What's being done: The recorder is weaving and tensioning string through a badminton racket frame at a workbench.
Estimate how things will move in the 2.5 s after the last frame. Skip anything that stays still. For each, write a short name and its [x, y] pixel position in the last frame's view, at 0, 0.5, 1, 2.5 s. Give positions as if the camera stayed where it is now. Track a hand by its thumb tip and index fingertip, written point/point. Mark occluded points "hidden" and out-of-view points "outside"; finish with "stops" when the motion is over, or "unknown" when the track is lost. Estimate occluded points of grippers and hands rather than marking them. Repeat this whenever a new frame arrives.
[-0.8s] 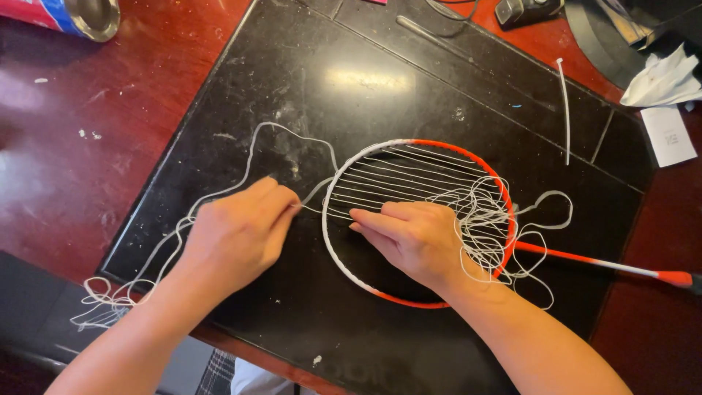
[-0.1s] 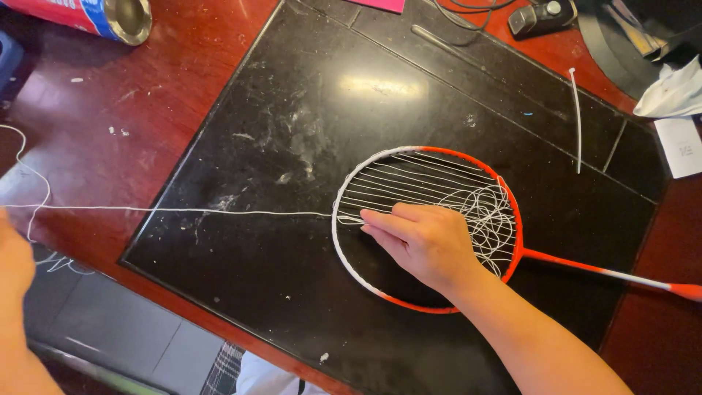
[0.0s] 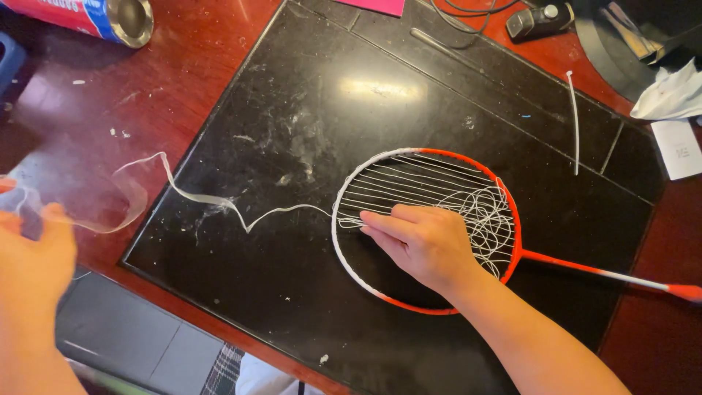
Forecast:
red and white badminton racket: [467, 240] [467, 241] [468, 242] [466, 276]
white racket string: [324, 211] [334, 217] [339, 219] [334, 256]
left hand: [50, 219]/[20, 204] [316, 228]/[315, 218] [308, 221]/[296, 223] [76, 223]/[73, 232]
right hand: [365, 230]/[365, 217] [363, 231]/[362, 218] [389, 211]/[392, 214] [475, 258]/[476, 197]

